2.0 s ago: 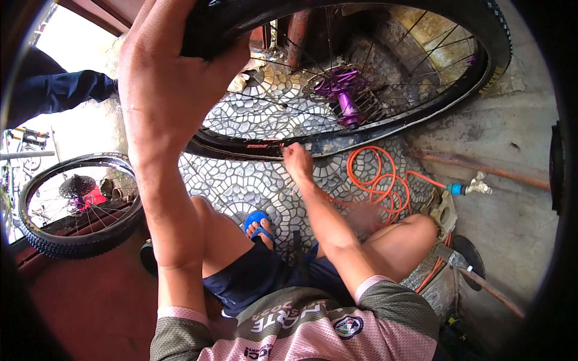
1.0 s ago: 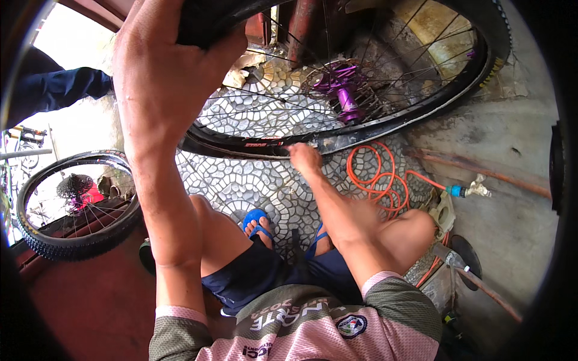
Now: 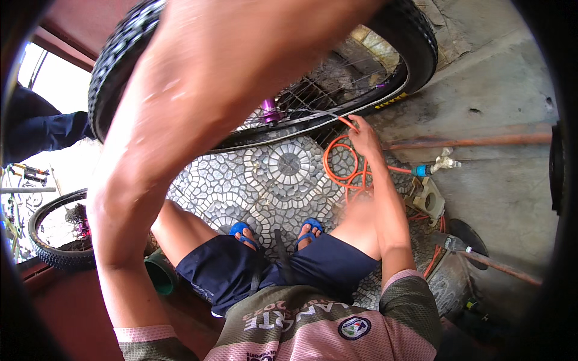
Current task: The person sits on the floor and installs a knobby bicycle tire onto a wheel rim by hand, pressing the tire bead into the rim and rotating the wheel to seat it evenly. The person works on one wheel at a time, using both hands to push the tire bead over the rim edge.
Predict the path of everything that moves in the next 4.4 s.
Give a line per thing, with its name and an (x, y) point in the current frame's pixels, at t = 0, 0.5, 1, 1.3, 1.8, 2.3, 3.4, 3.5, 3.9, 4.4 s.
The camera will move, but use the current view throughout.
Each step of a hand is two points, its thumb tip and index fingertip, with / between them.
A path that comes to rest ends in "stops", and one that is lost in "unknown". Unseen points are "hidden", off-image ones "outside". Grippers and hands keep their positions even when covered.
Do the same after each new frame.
bicycle wheel with purple hub and knobby black tire: (269, 101) (309, 104) (271, 99) (265, 98) (268, 96) (257, 92) (263, 89) (255, 89) stops
orange garden hose: (348, 166) (356, 172) (348, 163) (332, 175) (323, 171) (306, 174) (310, 179) (307, 178) (305, 177) (297, 163)
left hand: outside (265, 41)/outside (146, 92)/(114, 68) (140, 142)/(87, 117) (130, 167)/(97, 133) (133, 153)/(109, 114) (136, 147)/(111, 109) (135, 148)/(109, 110) (135, 149)/(107, 108) (135, 144)/(111, 101)
right hand: (351, 129)/(351, 116) (360, 133)/(357, 122) (294, 160)/(289, 150) (198, 175)/(195, 163) (197, 163)/(198, 162) (162, 157)/(163, 153) (173, 152)/(176, 151) (167, 152)/(169, 151) (151, 159)/(154, 155) (160, 141)/(158, 136)

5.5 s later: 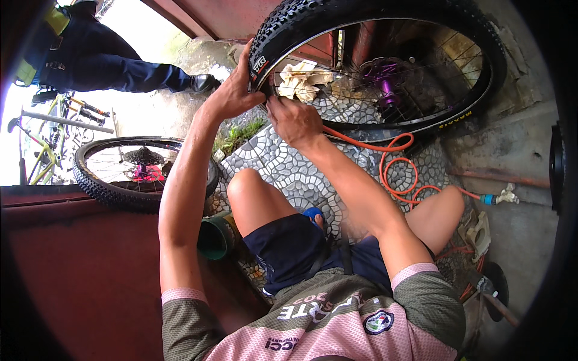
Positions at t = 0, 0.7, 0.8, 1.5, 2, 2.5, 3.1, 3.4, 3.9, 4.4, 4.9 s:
bicycle wheel with purple hub and knobby black tire: (386, 85) (383, 83) (386, 83) (384, 82) (381, 82) (380, 78) (375, 71) (371, 69) (368, 73) (376, 73) (377, 73)
orange garden hose: (397, 164) (395, 161) (398, 161) (397, 161) (400, 162) (405, 164) (410, 166) (409, 165) (402, 164) (405, 165) (408, 166)
left hand: (259, 95)/(245, 41) (260, 103)/(248, 47) (259, 101)/(247, 45) (257, 99)/(244, 45) (246, 103)/(234, 53) (247, 102)/(231, 57) (243, 97)/(225, 58) (240, 97)/(222, 60) (239, 102)/(220, 63) (246, 102)/(230, 61) (246, 103)/(230, 64)
right hand: (273, 110)/(273, 105) (273, 113)/(277, 110) (273, 111)/(277, 108) (271, 117)/(276, 114) (269, 109)/(271, 105) (268, 103)/(272, 100) (262, 90)/(266, 84) (259, 88)/(263, 81) (257, 97)/(261, 89) (264, 110)/(267, 104) (264, 113)/(268, 108)

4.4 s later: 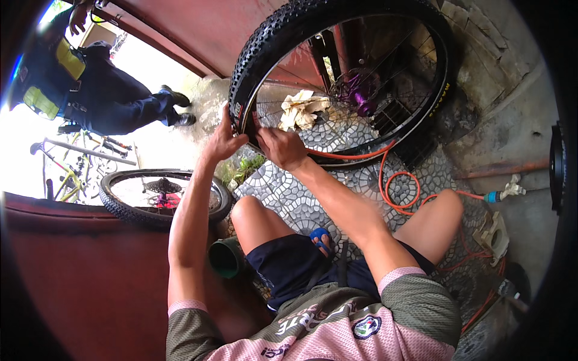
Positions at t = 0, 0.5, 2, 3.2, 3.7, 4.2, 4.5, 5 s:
orange garden hose: (396, 178) (397, 177) (391, 177) (407, 183) stops
left hand: (245, 136)/(229, 102) (245, 137)/(230, 104) (245, 142)/(227, 110) (247, 154)/(221, 125) stops
right hand: (260, 142)/(262, 137) (260, 145)/(263, 140) (263, 151)/(263, 144) (264, 170)/(264, 165) (286, 171)/(287, 172) (280, 171)/(281, 172) (284, 174)/(285, 172) (334, 172)/(334, 177)

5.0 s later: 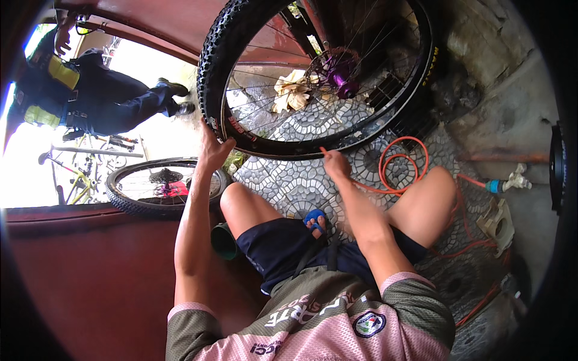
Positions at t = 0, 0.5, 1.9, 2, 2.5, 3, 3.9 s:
bicycle wheel with purple hub and knobby black tire: (338, 76) (339, 75) (346, 76) (347, 76) (352, 77) stops
orange garden hose: (401, 168) (406, 149) (367, 149) stops
left hand: (235, 138)/(206, 112) (237, 137)/(208, 119) (248, 140)/(214, 118) (250, 135)/(216, 113) (248, 135)/(215, 112) (246, 133)/(214, 111) (247, 126)/(220, 105)
right hand: (328, 151)/(329, 156) (333, 167)/(335, 161) (293, 165)/(299, 155) (286, 163)/(291, 153) (296, 163)/(304, 151) (288, 156)/(292, 153) (275, 153)/(280, 152)

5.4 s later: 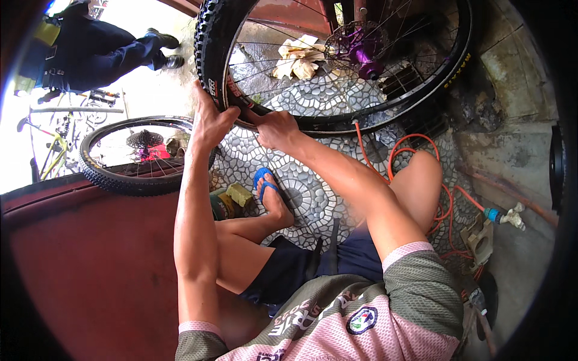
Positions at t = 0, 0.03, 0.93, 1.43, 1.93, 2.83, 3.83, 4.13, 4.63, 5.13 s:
bicycle wheel with purple hub and knobby black tire: (361, 54) (361, 53) (367, 51) (363, 49) (365, 50) (373, 54) (377, 55) stops
left hand: (233, 108)/(198, 81) (234, 108)/(200, 82) (237, 94)/(204, 67) (237, 94)/(206, 68) (243, 88)/(211, 65) (246, 86)/(216, 60) (248, 83)/(218, 55) stops
right hand: (263, 132)/(245, 107) (263, 131)/(244, 105) (284, 128)/(276, 118) (273, 120)/(264, 111) (266, 112)/(255, 103) (279, 115)/(271, 107) (275, 112)/(266, 101) (285, 114)/(276, 106) (290, 116)/(282, 107) (285, 112)/(287, 110)

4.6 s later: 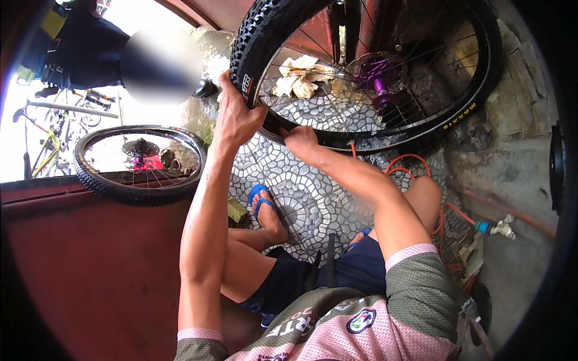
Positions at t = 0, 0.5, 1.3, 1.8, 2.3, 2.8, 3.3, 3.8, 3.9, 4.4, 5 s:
orange garden hose: (398, 165) (398, 165) (398, 165) (398, 165) (398, 165) (406, 179) (401, 179) (378, 186) (379, 190) (391, 177) (418, 181)
left hand: (257, 103)/(228, 71) (257, 105)/(228, 74) (245, 126)/(205, 96) (248, 127)/(208, 97) (246, 126)/(207, 95) (243, 122)/(203, 90) (248, 131)/(207, 98) (252, 140)/(209, 107) (251, 143)/(206, 108) (247, 133)/(205, 100) (244, 132)/(206, 99)
right hand: (288, 138)/(280, 129) (283, 134)/(284, 132) (249, 157)/(260, 130) (241, 156)/(249, 125) (300, 163)/(310, 149) (356, 158)/(359, 158) (333, 150)/(331, 151) (286, 151)/(286, 151) (313, 151)/(312, 152) (279, 157)/(275, 149) (423, 127)/(422, 124)

